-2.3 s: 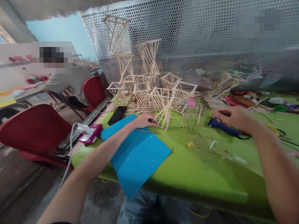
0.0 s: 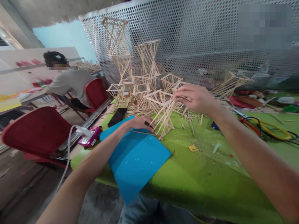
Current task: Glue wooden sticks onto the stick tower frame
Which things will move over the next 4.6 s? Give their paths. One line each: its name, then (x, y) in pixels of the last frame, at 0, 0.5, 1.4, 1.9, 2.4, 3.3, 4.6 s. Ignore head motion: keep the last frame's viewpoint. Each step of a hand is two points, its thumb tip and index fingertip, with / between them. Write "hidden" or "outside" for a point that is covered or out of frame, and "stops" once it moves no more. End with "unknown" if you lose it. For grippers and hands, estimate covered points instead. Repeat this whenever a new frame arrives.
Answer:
right hand: (176, 100)/(171, 99) (178, 100)/(171, 98) (177, 100)/(171, 100) (180, 100)/(173, 100) (177, 102)/(173, 102) (193, 90)/(191, 95) (179, 103)/(179, 103)

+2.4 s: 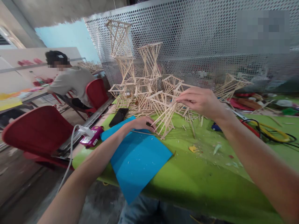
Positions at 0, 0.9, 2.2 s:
right hand: (179, 103)/(175, 103) (195, 92)/(193, 97) (181, 104)/(181, 104)

